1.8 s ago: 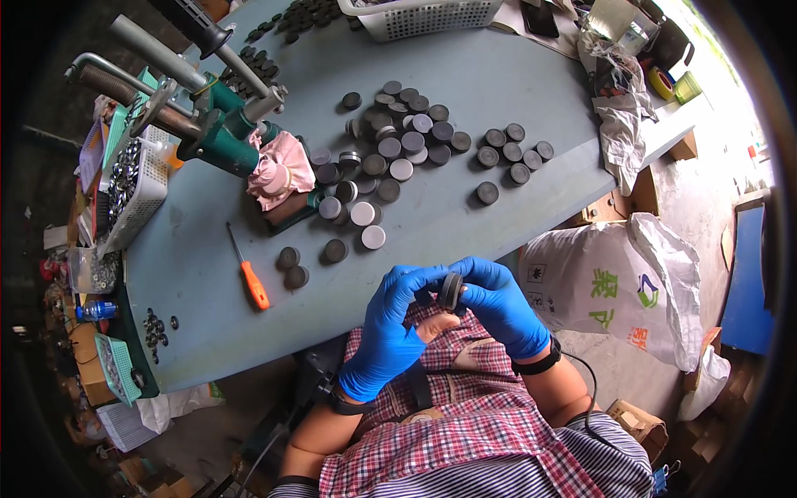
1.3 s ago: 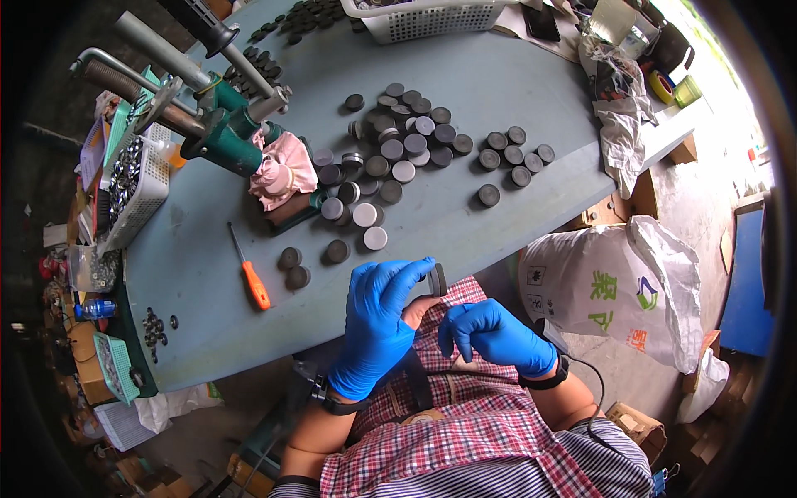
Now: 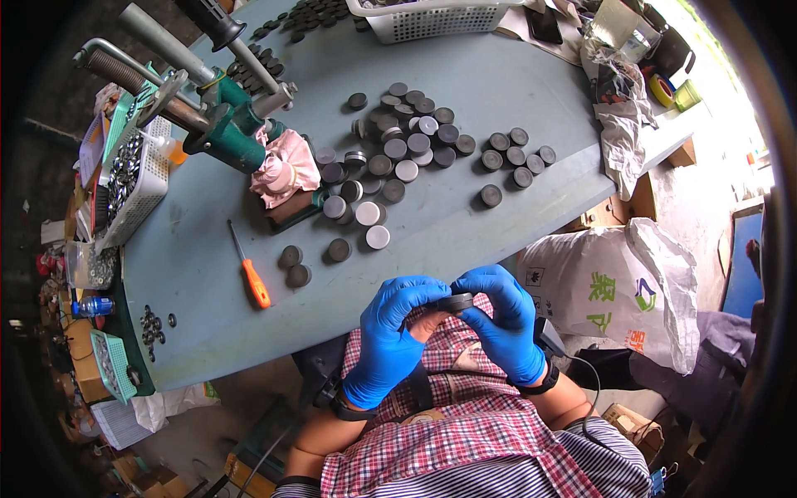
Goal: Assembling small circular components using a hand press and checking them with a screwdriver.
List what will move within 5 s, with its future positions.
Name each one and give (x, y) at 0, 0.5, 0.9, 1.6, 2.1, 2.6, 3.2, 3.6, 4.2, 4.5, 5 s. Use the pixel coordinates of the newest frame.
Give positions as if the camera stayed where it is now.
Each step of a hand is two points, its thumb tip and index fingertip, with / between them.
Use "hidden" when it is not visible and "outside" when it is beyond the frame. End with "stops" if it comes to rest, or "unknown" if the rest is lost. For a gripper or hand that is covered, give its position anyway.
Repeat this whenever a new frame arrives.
dark round disc: (453, 303) (443, 280) (504, 183) (510, 174) stops
gray round disc: (367, 213) (367, 213) (367, 214) (416, 256) (429, 245) (497, 190) stops
dark round disc: (394, 190) (394, 190) (394, 190) (394, 190) (394, 190) (408, 206) (438, 258) (437, 240) (483, 198) stops
dark round disc: hidden hidden hidden (374, 214) (374, 214) (374, 214) (374, 214) (374, 214) (405, 226) (431, 259) (425, 263)
left hand: (450, 312)/(442, 290) (444, 292)/(431, 272) (376, 223)/(352, 197) (415, 276)/(404, 238) (419, 268)/(412, 228) (413, 221)/(396, 193) (436, 279)/(422, 245) (423, 268)/(408, 231) (406, 241)/(397, 213) (428, 277)/(415, 243) (423, 282)/(412, 246)
right hand: (450, 314)/(458, 289) (448, 291)/(448, 271) (497, 212)/(501, 195) (453, 254)/(431, 243) (435, 260)/(432, 235) (472, 223)/(474, 197) (461, 271)/(446, 262) (440, 251)/(438, 230) (442, 239)/(436, 222) (442, 252)/(423, 245) (456, 296)/(437, 293)

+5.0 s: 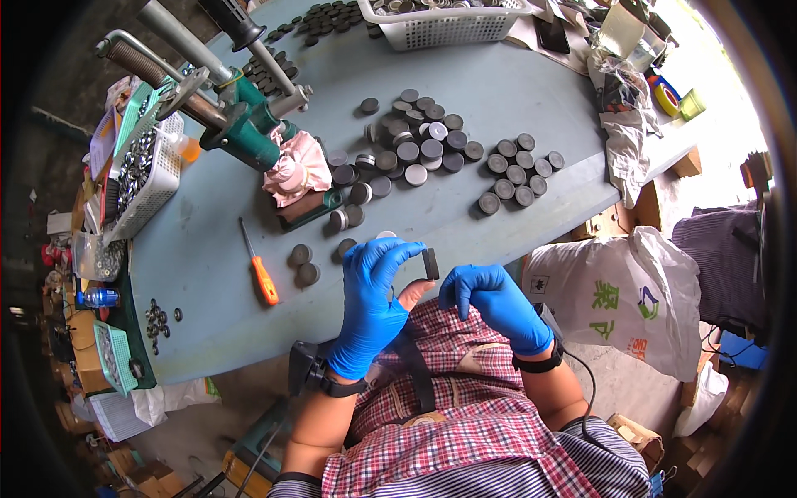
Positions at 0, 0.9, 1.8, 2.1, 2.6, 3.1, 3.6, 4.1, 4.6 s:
dark round disc: (431, 264) (493, 203) hidden hidden hidden hidden hidden hidden hidden
gray round disc: (354, 215) (378, 191) (414, 242) (432, 268) (445, 265) (458, 275) (428, 266) (426, 275) (441, 269)
left hand: (428, 283)/(419, 248) (378, 206)/(369, 182) (416, 271)/(406, 239) (419, 280)/(419, 248) (435, 280)/(437, 243) (437, 284)/(435, 260) (424, 270)/(438, 249) (430, 270)/(434, 265) (437, 265)/(435, 253)
right hand: (460, 298)/(441, 295) (483, 219)/(484, 192) (449, 268)/(429, 248) (462, 284)/(436, 266) (477, 281)/(456, 269) (440, 271)/(442, 251) (435, 256)/(439, 240) (437, 271)/(440, 258) (759, 217)/(727, 234)

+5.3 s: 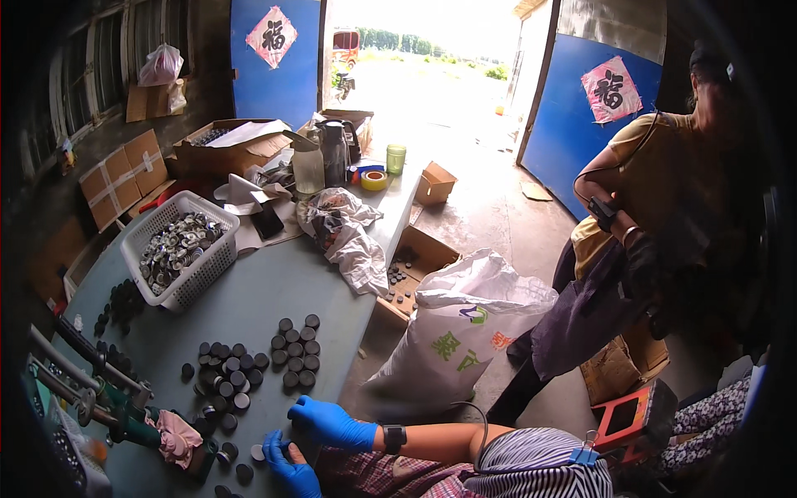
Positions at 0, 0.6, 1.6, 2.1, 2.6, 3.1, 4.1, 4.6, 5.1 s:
dark round disc: hidden hidden (276, 407) (277, 450) (286, 435) (299, 382) stops
dark round disc: hidden hidden (263, 429) (254, 430) (254, 430) (264, 433) (285, 425) (291, 396) (291, 396)
gray round disc: hidden hidden (238, 413) (238, 413) (238, 413) (238, 413) (238, 413) (267, 432) (269, 448)
left hand: (288, 447)/(277, 438) (298, 446)/(295, 438) (280, 460)/(265, 446) (289, 460)/(261, 448) (294, 455)/(269, 441) (285, 439)/(264, 431) (289, 446)/(262, 427) (266, 434)/(257, 430) (289, 457)/(260, 444)
right hand: (300, 430)/(294, 419) (294, 385)/(283, 354) (283, 430)/(265, 414) (300, 448)/(271, 440) (294, 445)/(277, 427) (299, 413)/(283, 408) (295, 439)/(279, 421) (285, 426)/(274, 419) (297, 443)/(272, 436)

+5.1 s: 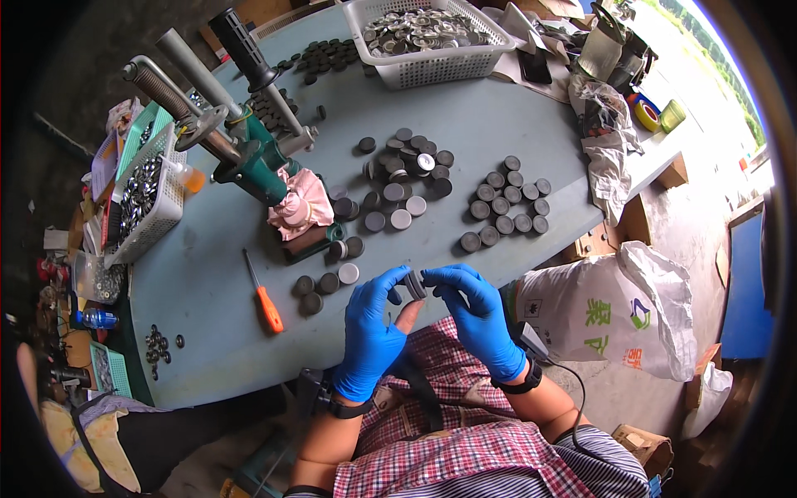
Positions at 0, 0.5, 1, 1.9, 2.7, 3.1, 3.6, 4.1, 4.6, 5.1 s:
hand press lever with black grip: (244, 50) (244, 50) (244, 50) (244, 50) (268, 106) (261, 121) (270, 133) (258, 43) (251, 54) (251, 54)
gray round disc: (415, 284) (413, 288) (417, 291) (299, 219) (297, 208) (297, 208) (297, 206) (293, 231) (333, 302) (321, 317)
left hand: (420, 304)/(405, 270) (415, 307)/(405, 271) (418, 310)/(408, 275) (314, 220)/(296, 216) (311, 207)/(296, 208) (313, 209)/(295, 206) (314, 206)/(295, 203) (308, 230)/(286, 228) (352, 316)/(320, 288) (341, 328)/(312, 304)
right hand: (443, 297)/(428, 272) (451, 327)/(431, 327) (433, 303)/(416, 288) (336, 110)/(337, 75) outside/(303, 76) (302, 20)/(316, 90) (331, 37)/(334, 112) (298, 35)/(287, 29) (347, 289)/(335, 284) (398, 350)/(383, 362)

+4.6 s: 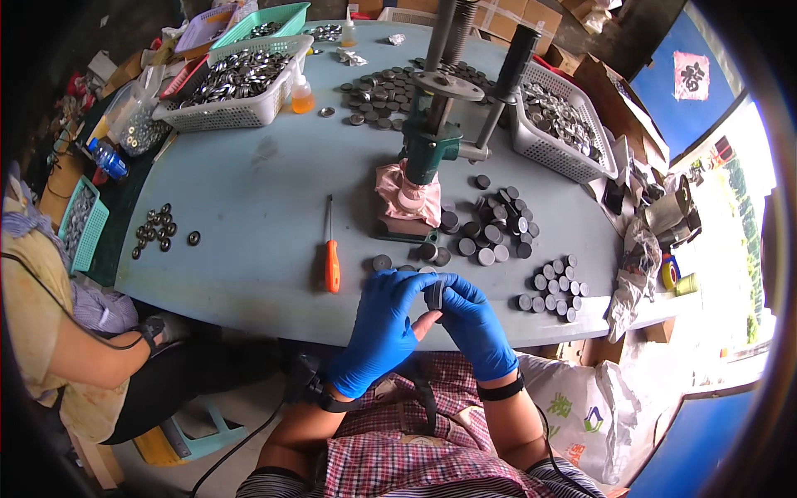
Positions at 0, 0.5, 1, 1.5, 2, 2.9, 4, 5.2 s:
orange-handled screwdriver: (331, 251) (331, 251) (331, 251) (331, 251) (331, 251) (331, 251) (366, 319) (361, 317)
gray round disc: (435, 295) (433, 304) (401, 290) (366, 271) (343, 270) (301, 287) (293, 291) (301, 296)
left hand: (433, 314)/(434, 279) (423, 320)/(422, 288) (396, 307)/(407, 304) (357, 288)/(387, 292) (355, 291)/(369, 291) (322, 311)/(307, 288) (317, 302)/(297, 283) (322, 304)/(305, 285)
right hand: (445, 290)/(429, 280) (441, 359)/(430, 364) (435, 325)/(425, 307) (420, 320)/(407, 306) (403, 316)/(392, 297) (343, 274)/(334, 250) (390, 340)/(367, 316) (386, 336)/(356, 312)

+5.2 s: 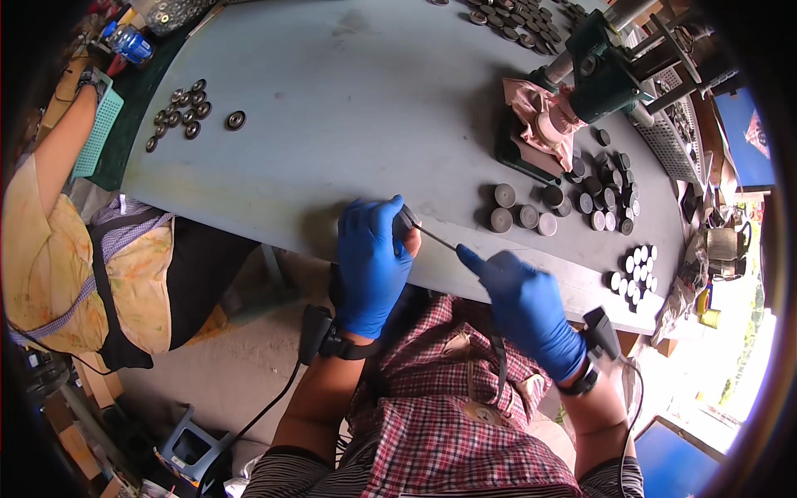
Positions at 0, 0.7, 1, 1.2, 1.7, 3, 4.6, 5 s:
orange-handled screwdriver: (468, 256) (485, 275) (501, 288) (507, 288) (487, 272) (478, 248) (487, 187) (487, 187)
gray round disc: (406, 218) (394, 222) (424, 227) (425, 239) (416, 224) (286, 80) hidden hidden
dark round disc: (501, 219) (501, 219) (501, 219) (501, 219) (501, 219) (501, 219) (591, 266) (604, 310)
left hand: (414, 228)/(401, 200) (405, 219)/(389, 199) (423, 223)/(420, 196) (419, 226)/(425, 206) (423, 220)/(426, 208) (354, 216)/(353, 180) (561, 268)/(582, 237) (589, 323)/(616, 288)
right hand: (491, 286)/(463, 249) (499, 302)/(480, 267) (513, 318)/(497, 278) (518, 317)/(504, 278) (502, 306)/(480, 263) (470, 286)/(462, 241) (615, 271)/(599, 242) (617, 305)/(594, 275)

